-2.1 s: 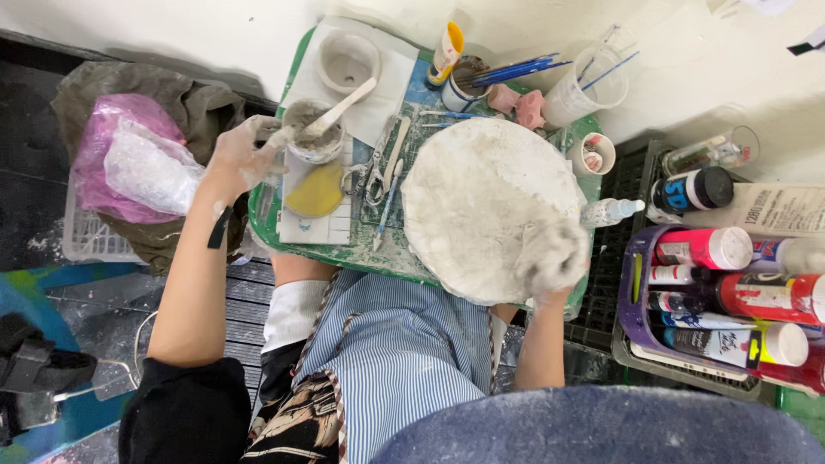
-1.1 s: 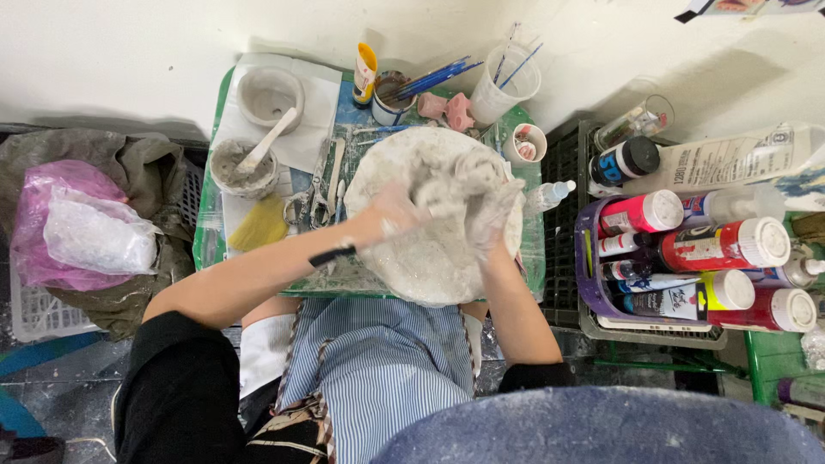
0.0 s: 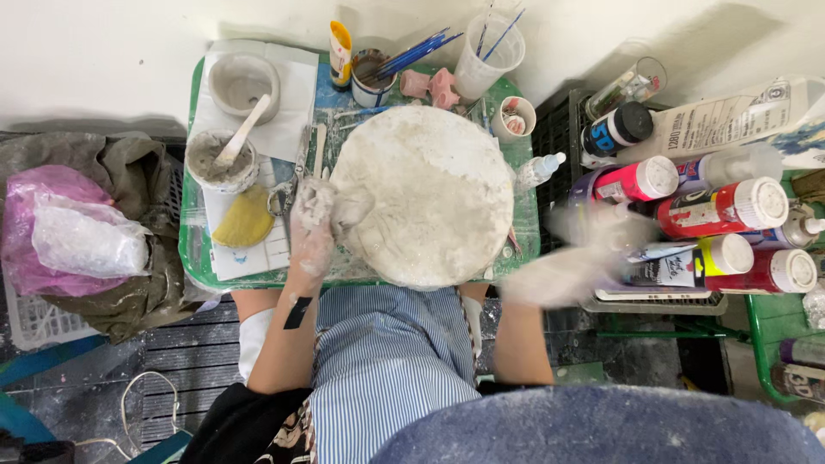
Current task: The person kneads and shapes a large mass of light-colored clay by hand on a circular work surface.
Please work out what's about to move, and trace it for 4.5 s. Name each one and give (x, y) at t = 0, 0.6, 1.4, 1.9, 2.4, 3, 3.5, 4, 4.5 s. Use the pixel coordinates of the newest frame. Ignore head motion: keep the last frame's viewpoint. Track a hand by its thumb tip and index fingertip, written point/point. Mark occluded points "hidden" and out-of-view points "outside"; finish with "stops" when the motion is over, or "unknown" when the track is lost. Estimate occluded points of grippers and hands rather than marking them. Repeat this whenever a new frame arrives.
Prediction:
large lump of light gray clay: (596, 232) (413, 239) (600, 259) (514, 275) (421, 248) (440, 241) (489, 217) (448, 184) (424, 190)
left hand: (329, 197)/(333, 199) (406, 252)/(411, 233) (287, 211)/(305, 206) (295, 212)/(291, 193) (369, 238)/(370, 213) (393, 265)/(395, 234) (368, 133)/(359, 98) (371, 148)/(354, 118) (373, 234)/(359, 197)
right hand: (487, 253)/(484, 243) (418, 242)/(424, 219) (599, 248)/(591, 247) (502, 252)/(507, 257) (409, 258)/(432, 219) (442, 238)/(450, 230) (515, 222)/(533, 215) (452, 211)/(471, 172) (421, 225)/(425, 176)

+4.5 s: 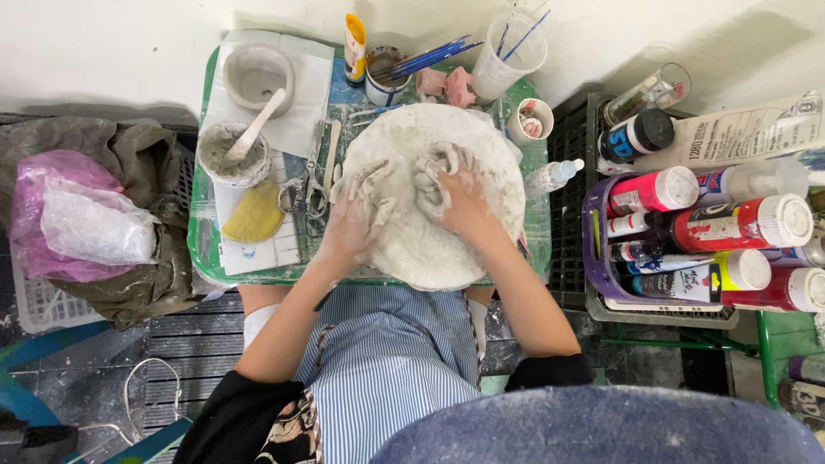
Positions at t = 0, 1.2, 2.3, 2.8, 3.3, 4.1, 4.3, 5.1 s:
large lump of light gray clay: (434, 183) (451, 236) (700, 214) (439, 205) (433, 199) (430, 186) (440, 189) (456, 186)
left hand: (382, 226)/(369, 187) (389, 228)/(373, 185) (395, 227)/(375, 181) (389, 221)/(373, 185) (387, 226)/(371, 186) (384, 225)/(371, 185) (385, 231)/(372, 194) (429, 195)/(435, 184)
right hand: (430, 218)/(437, 169) (429, 252)/(471, 211) (650, 288)/(658, 244) (469, 214)/(484, 187) (425, 177)/(437, 151) (418, 161)/(422, 116) (438, 122)/(435, 106) (487, 166)/(482, 149)

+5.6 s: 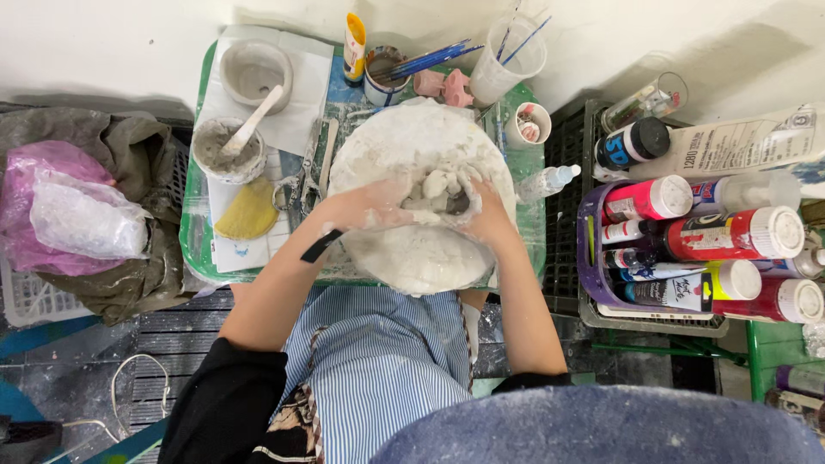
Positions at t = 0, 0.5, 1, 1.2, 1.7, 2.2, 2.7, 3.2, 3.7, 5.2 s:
large lump of light gray clay: (441, 189) (435, 200) (416, 209) (421, 203) (427, 208) (418, 215) (408, 204) (406, 208) (407, 202) (420, 211)
left hand: (422, 219)/(434, 177) (388, 232)/(377, 190) (397, 228)/(383, 200) (394, 220)/(387, 200) (407, 223)/(411, 196) (397, 224)/(390, 210) (374, 231)/(368, 199) (381, 232)/(375, 205) (371, 226)/(364, 192) (406, 240)/(404, 207)
right hand: (438, 221)/(456, 168) (443, 221)/(458, 173) (442, 232)/(442, 203) (446, 241)/(455, 203) (440, 236)/(451, 201) (417, 238)/(431, 205) (428, 253)/(441, 217) (433, 242)/(444, 214) (443, 229)/(455, 207) (438, 215)/(442, 202)

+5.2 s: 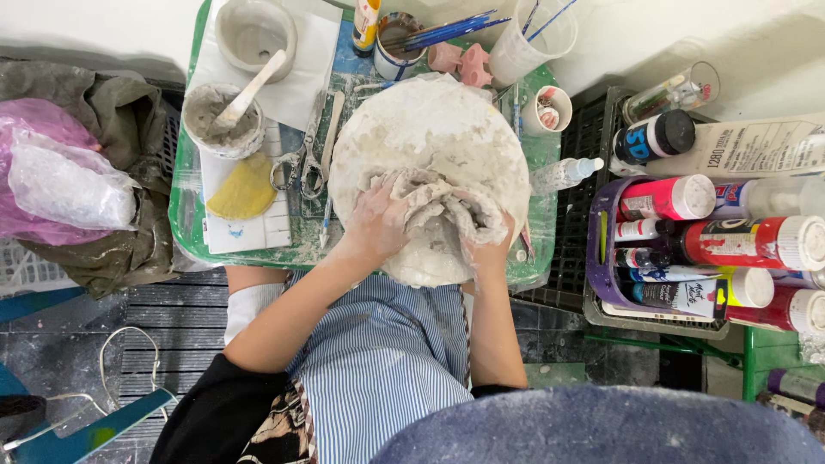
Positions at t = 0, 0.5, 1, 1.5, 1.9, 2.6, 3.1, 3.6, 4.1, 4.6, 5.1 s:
large lump of light gray clay: (432, 200) (444, 203) (447, 204) (443, 204) (442, 200) (442, 196) (437, 197) (427, 202) (442, 192) (439, 180) (448, 174)
left hand: (415, 229)/(415, 195) (421, 216)/(437, 190) (421, 222)/(428, 200) (423, 233)/(417, 184) (416, 232)/(419, 188) (417, 209)/(418, 184) (413, 196)/(398, 184) (401, 214)/(387, 180) (414, 205)/(415, 191) (419, 183)/(421, 172) (411, 193)/(410, 155)
right hand: (451, 205)/(456, 192) (455, 206)/(457, 192) (455, 205)/(457, 192) (449, 201)/(458, 187) (453, 206)/(458, 192) (451, 211)/(456, 185) (454, 190)/(455, 181) (567, 181)/(523, 192) (434, 217)/(455, 165) (444, 202)/(460, 167) (475, 172)/(478, 167)

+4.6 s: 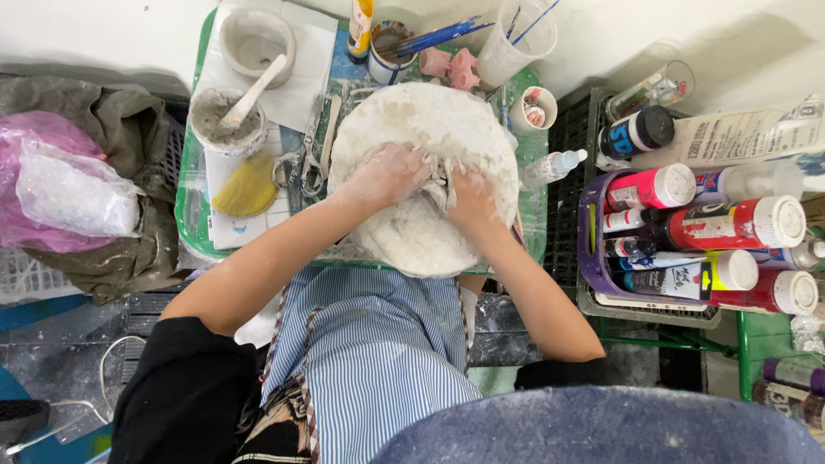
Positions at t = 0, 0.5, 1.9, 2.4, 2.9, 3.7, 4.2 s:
large lump of light gray clay: (436, 178) (444, 170) (424, 158) (602, 174) (430, 177) (437, 182) (591, 185)
left hand: (415, 179)/(417, 168) (408, 189)/(406, 151) (360, 217)/(360, 184) (370, 231)/(370, 189) (368, 223)/(366, 186) (372, 225)/(367, 183) (369, 222)/(360, 183)
right hand: (441, 200)/(456, 166) (471, 167)/(473, 162) (419, 174)/(430, 142) (514, 186)/(538, 147) (438, 220)/(453, 183) (433, 203)/(453, 159) (645, 193)/(618, 151)

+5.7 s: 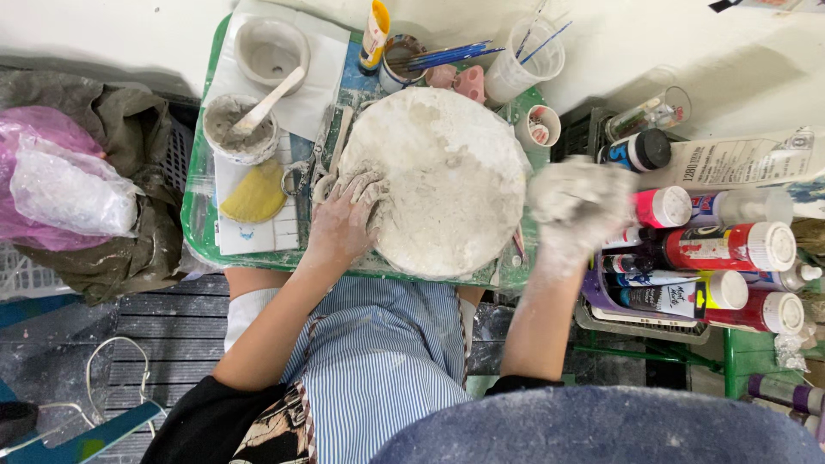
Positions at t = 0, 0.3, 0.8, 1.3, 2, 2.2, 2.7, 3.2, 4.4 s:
large lump of light gray clay: (580, 196) (589, 180) (452, 145) (598, 169) (450, 193) (505, 181) (459, 217) (398, 193) (400, 202)
left hand: (377, 230)/(371, 193) (377, 227)/(373, 189) (376, 227)/(368, 200) (373, 231)/(370, 193) (375, 225)/(372, 192) (376, 223)/(373, 187) (436, 255)/(425, 206) (411, 200)/(397, 178) (408, 219)/(401, 191)
right hand: (622, 168)/(606, 198) (513, 146)/(510, 155) (455, 115)/(452, 111) (698, 150)/(662, 148) (481, 158)/(464, 162) (544, 144)/(519, 138) (510, 178)/(496, 158) (477, 205)/(482, 175) (422, 206)/(442, 177)

